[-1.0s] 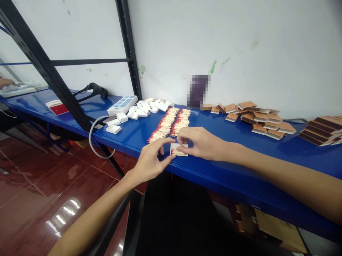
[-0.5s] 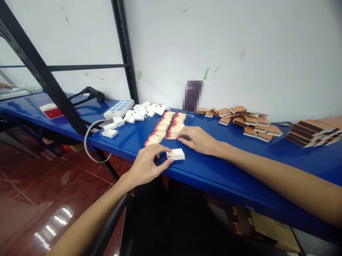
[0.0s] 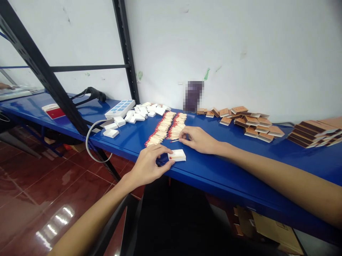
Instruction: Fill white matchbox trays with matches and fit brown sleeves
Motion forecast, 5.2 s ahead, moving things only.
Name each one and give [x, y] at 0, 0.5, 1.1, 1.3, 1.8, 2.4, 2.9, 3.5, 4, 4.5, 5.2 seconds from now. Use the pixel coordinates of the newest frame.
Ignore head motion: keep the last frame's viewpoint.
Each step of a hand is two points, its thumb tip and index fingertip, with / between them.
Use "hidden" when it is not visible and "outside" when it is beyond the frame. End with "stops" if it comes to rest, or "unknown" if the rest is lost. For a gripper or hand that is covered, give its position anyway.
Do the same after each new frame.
red-tipped match: hidden hidden hidden hidden hidden hidden [173, 138] [176, 146] stops
left hand: [173, 161]/[173, 155] [173, 161]/[172, 155] [169, 158]/[174, 148] [169, 158]/[171, 144] [171, 159]/[171, 153] [172, 161]/[172, 155] [172, 159]/[172, 149] [172, 160]/[173, 151] [172, 160]/[172, 150] [172, 160]/[172, 148] [171, 159]/[172, 145]
right hand: [180, 140]/[181, 141] [181, 140]/[182, 141] [184, 142]/[187, 144] [185, 138]/[189, 141] [179, 141]/[182, 144] [178, 140]/[177, 142] [180, 140]/[180, 144] [180, 145]/[179, 145] [179, 145]/[181, 147] [177, 145]/[177, 146] [178, 145]/[183, 148]

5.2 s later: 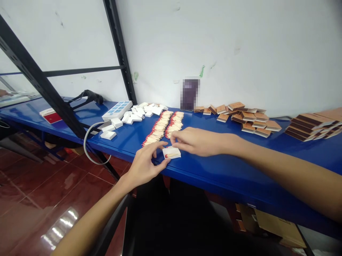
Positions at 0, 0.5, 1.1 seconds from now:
left hand: [168, 159]/[168, 145] [168, 158]/[168, 150] [169, 160]/[169, 152]
right hand: [174, 145]/[179, 147] [177, 141]/[182, 144] [179, 139]/[177, 139]

